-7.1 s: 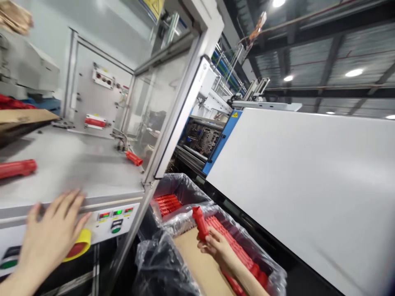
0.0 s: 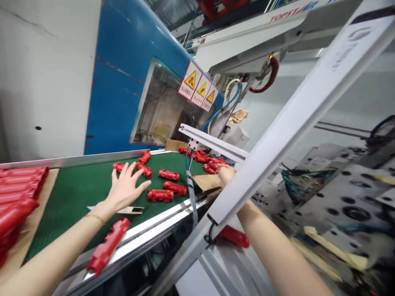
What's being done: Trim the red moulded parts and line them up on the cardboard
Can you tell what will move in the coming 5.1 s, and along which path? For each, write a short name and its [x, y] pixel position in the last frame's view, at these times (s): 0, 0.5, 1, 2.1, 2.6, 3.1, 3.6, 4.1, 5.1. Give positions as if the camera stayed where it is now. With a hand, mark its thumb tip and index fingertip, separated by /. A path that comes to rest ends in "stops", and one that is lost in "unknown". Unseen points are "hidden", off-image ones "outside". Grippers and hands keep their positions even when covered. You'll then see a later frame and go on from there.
short red moulded tube: [109, 245] [79, 242] [50, 240] hidden hidden hidden [61, 209] [63, 225] [60, 241]
short red moulded tube: hidden outside outside outside outside [125, 187] [126, 192] stops
left hand: [146, 183]/[143, 172] [61, 244]/[63, 235] [56, 242]/[61, 230] unknown

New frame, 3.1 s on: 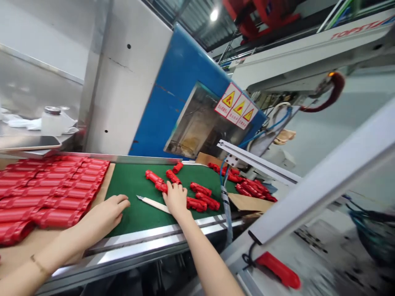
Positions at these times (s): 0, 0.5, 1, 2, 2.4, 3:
short red moulded tube: hidden [126, 193] [129, 205] [126, 216] [125, 216] [129, 217]
short red moulded tube: outside outside outside [59, 235] [58, 232] [62, 231]
right hand: [164, 189]/[168, 183] [157, 204]/[158, 201] [151, 202]/[151, 198] [134, 215]/[130, 212] [132, 216]/[130, 211] [127, 221]/[129, 209]

